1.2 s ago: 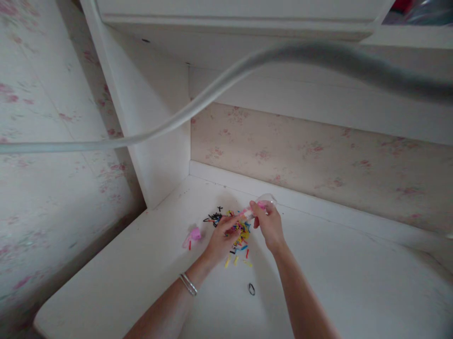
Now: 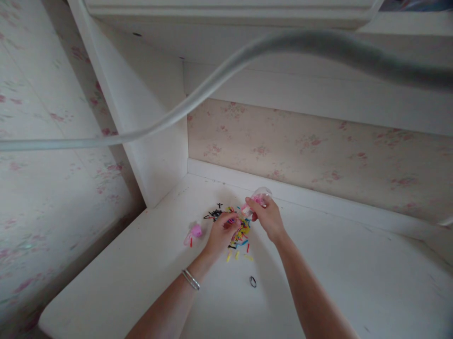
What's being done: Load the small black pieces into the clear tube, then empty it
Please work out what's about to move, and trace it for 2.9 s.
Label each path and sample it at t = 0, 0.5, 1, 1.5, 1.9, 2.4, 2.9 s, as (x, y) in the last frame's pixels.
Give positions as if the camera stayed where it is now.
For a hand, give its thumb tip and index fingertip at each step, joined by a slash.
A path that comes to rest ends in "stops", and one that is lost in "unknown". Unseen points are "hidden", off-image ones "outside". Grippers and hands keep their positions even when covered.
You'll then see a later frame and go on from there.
clear plastic tube bottle: (257, 201) (245, 210) (258, 208) (259, 205) (247, 216) (262, 205) (249, 214)
left hand: (241, 221)/(240, 216) (247, 233)/(246, 221) (245, 227)/(247, 221) (239, 226)/(240, 213) (245, 236)/(249, 223) (236, 222)/(240, 219) (246, 233)/(247, 215)
right hand: (250, 199)/(254, 204) (233, 212)/(235, 221) (250, 204)/(252, 211) (252, 202)/(252, 208) (239, 214)/(240, 223) (255, 203)/(256, 209) (241, 212)/(240, 216)

